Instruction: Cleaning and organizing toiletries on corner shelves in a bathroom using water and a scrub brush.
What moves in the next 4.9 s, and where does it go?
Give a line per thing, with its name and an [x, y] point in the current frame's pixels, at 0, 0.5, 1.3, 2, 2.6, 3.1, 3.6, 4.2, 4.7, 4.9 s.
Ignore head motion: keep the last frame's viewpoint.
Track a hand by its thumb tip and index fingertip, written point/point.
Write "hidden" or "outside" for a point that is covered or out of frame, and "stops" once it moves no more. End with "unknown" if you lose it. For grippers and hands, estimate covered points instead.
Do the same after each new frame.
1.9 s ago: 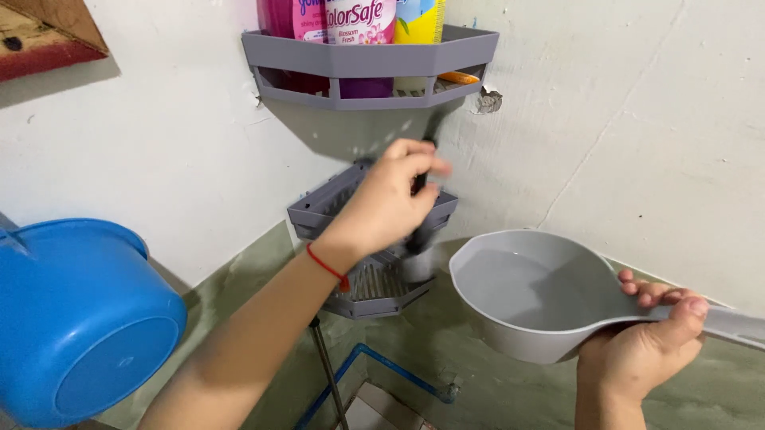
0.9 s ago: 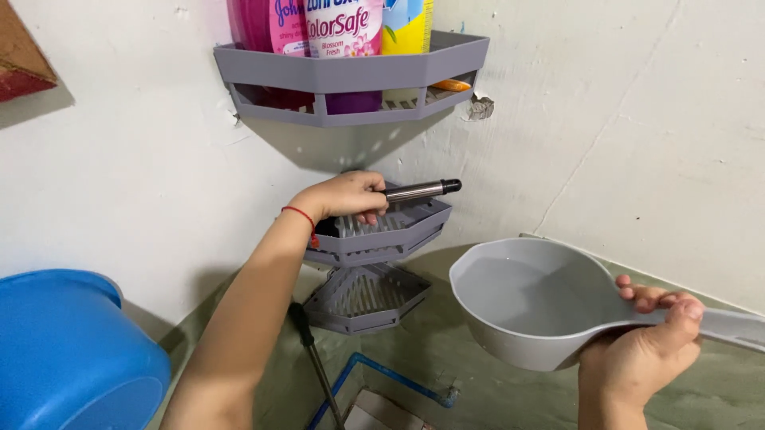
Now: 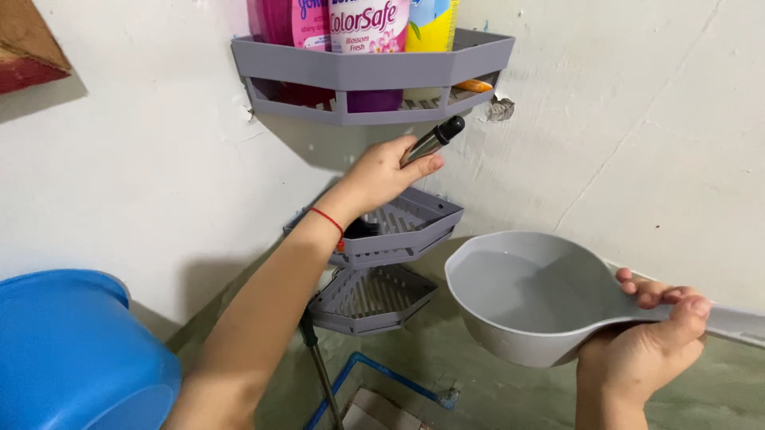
gray plastic water dipper: [550, 299] [556, 305] [576, 320] [505, 228] [554, 263] [589, 282] [578, 302] [578, 311] [572, 331] [577, 328]
black scrub brush with steel handle: [403, 167] [401, 180] [403, 191] [422, 158] [404, 161] [430, 183] [428, 159] [446, 160] [493, 194] [445, 205]
left hand: [438, 163]/[416, 166] [445, 185]/[414, 191] [451, 198]/[424, 197] [462, 161]/[434, 171] [443, 162]/[426, 164] [469, 185]/[448, 182] [465, 133]/[447, 143] [483, 142]/[455, 157] [537, 192]/[511, 182] [473, 215]/[471, 200]
right hand: [703, 303]/[660, 310] [720, 313]/[677, 319] [752, 339]/[704, 337] [624, 156]/[609, 165] [737, 258]/[690, 262] outside/[724, 297] outside/[723, 327] outside/[712, 336] outside/[714, 358] [762, 363]/[707, 360]

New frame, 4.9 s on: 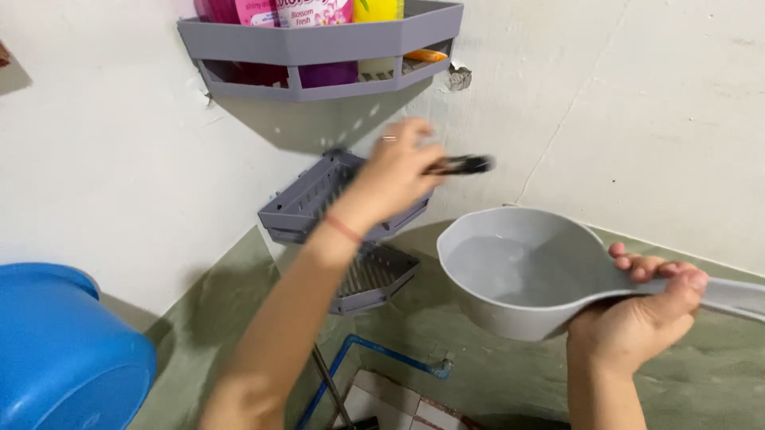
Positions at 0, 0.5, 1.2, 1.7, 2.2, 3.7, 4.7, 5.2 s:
gray plastic water dipper: [540, 274] [500, 262] [538, 250] [482, 206] [411, 169] [526, 210] [595, 233] [579, 227]
black scrub brush with steel handle: [412, 170] [303, 189] [303, 177] [303, 180] [276, 164] [288, 171] [323, 138] [314, 134]
left hand: [440, 178]/[437, 163] [314, 203]/[316, 192] [326, 177]/[319, 175] [318, 172]/[316, 177] [288, 174]/[287, 173] [291, 160]/[291, 132] [347, 148]/[353, 148] [346, 146]/[347, 147]
right hand: [697, 281]/[653, 287] [647, 245]/[611, 257] [699, 244]/[657, 250] [617, 150]/[593, 161] [492, 49]/[487, 61] [676, 149]/[652, 159] outside/[744, 200] [754, 183]/[714, 199]

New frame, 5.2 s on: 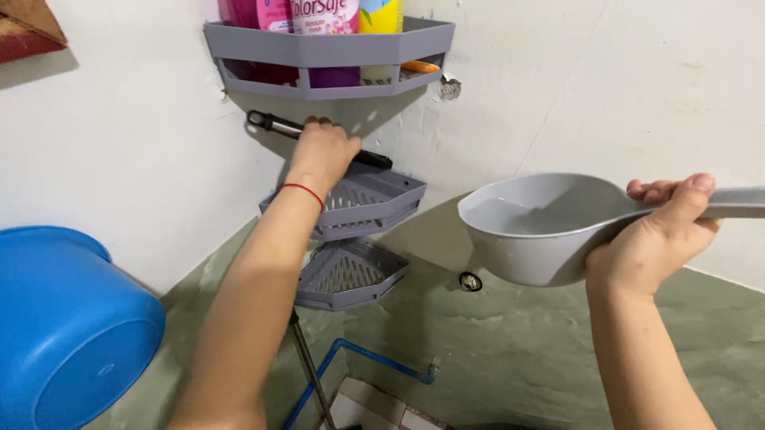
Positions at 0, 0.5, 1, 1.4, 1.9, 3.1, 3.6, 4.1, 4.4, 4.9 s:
gray plastic water dipper: [558, 228] [549, 235] [504, 238] [503, 270] [471, 288] [469, 303] [462, 303] [450, 298] [438, 299] [436, 304]
black scrub brush with steel handle: [320, 140] [317, 149] [283, 184] [339, 252] [303, 273] [313, 275] [318, 279] [316, 281] [320, 281] [319, 287]
left hand: [349, 151]/[350, 153] [338, 151]/[336, 151] [301, 175]/[301, 177] [339, 244]/[354, 207] [325, 272]/[326, 271] [339, 277]/[343, 270] [336, 280]/[337, 270] [330, 268]/[328, 269] [334, 280]/[335, 281] [339, 283]/[336, 287]
right hand: [705, 188]/[673, 203] [688, 195]/[664, 205] [621, 190]/[603, 203] [616, 247]/[591, 261] [542, 262]/[536, 267] [537, 290]/[529, 296] [531, 293]/[521, 298] [519, 284]/[507, 291] [506, 285]/[496, 291] [502, 287]/[493, 293]

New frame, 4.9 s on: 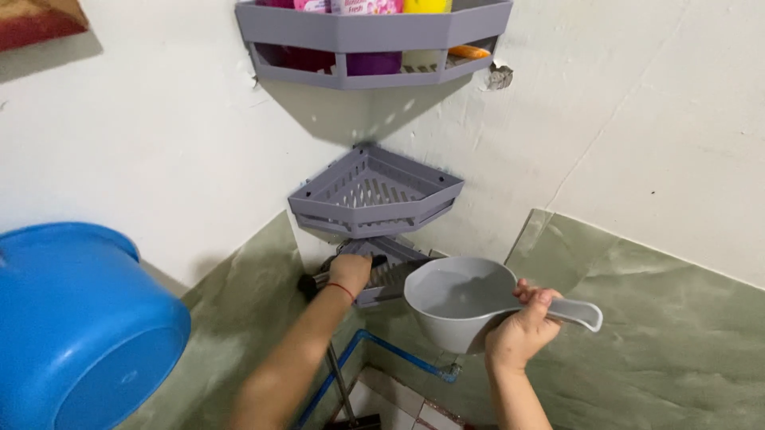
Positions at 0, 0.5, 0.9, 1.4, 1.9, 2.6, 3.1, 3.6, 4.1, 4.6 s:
gray plastic water dipper: [472, 303] [472, 301] [473, 297] [466, 290] [464, 293] [471, 291] [462, 297] [445, 300] [446, 285] [488, 306]
black scrub brush with steel handle: [345, 271] [337, 270] [340, 262] [340, 270] [348, 279] [347, 265] [341, 276] [344, 275] [334, 283] [338, 273]
left hand: [365, 269]/[363, 272] [363, 262]/[361, 260] [360, 230]/[356, 223] [353, 249]/[353, 252] [372, 266]/[370, 268] [368, 251]/[366, 248] [366, 267]/[365, 271] [369, 264]/[367, 268] [368, 277]/[364, 279] [371, 265]/[371, 267]
right hand: [547, 292]/[536, 297] [549, 288]/[539, 291] [550, 286]/[540, 290] [540, 275]/[531, 279] [538, 277]/[530, 281] [547, 276]/[541, 280] [532, 277]/[524, 281] [505, 270]/[502, 271] [513, 265]/[505, 267] [566, 298]/[554, 302]

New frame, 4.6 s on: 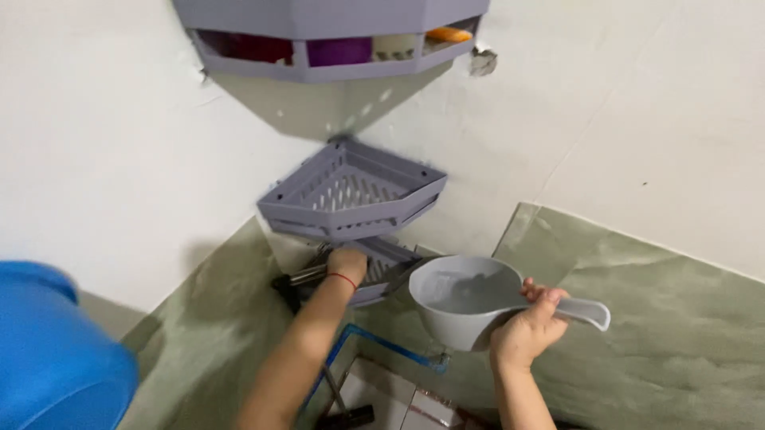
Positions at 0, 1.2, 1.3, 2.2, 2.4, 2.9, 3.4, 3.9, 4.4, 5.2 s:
gray plastic water dipper: [477, 302] [484, 294] [488, 297] [528, 316] [531, 320] [521, 317] [455, 286] [491, 304] stops
black scrub brush with steel handle: [325, 270] [363, 254] [359, 255] [363, 258] [361, 264] [356, 258] [365, 265] [341, 257] [338, 253] [323, 251]
left hand: [358, 260]/[359, 262] [397, 265]/[398, 266] [394, 265]/[395, 265] [393, 261]/[392, 262] [393, 260]/[393, 260] [389, 270]/[387, 271] [407, 260]/[403, 259] [379, 276]/[379, 266] [388, 277]/[387, 265] [369, 239]/[364, 232]
right hand: [555, 292]/[544, 296] [571, 291]/[557, 296] [577, 294]/[562, 298] [638, 329]/[617, 332] [639, 334]/[616, 337] [617, 325]/[602, 327] [509, 259]/[508, 261] [567, 290]/[556, 295] stops

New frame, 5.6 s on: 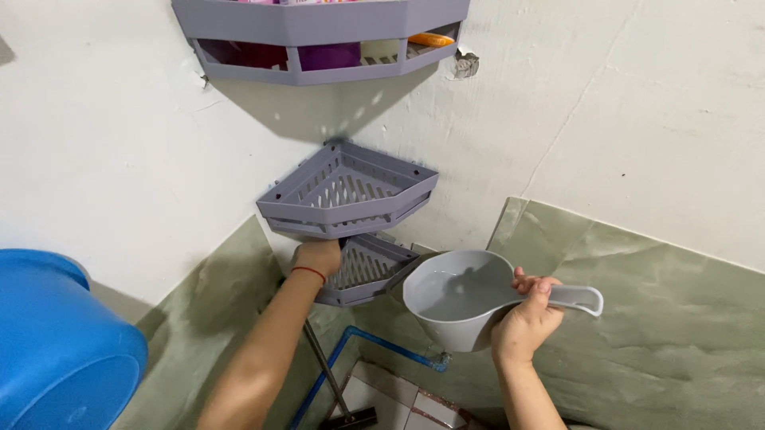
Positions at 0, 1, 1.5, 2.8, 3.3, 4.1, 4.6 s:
left hand: [338, 242]/[329, 238] [337, 246]/[334, 245] [337, 239]/[334, 242] [342, 228]/[337, 213] [327, 259]/[325, 261] [321, 273]/[319, 270] [340, 242]/[339, 246]
right hand: [544, 280]/[534, 285] [542, 280]/[532, 285] [556, 289]/[543, 296] [552, 292]/[543, 295] [546, 291]/[535, 295] [551, 296]/[540, 299] [538, 280]/[530, 284]

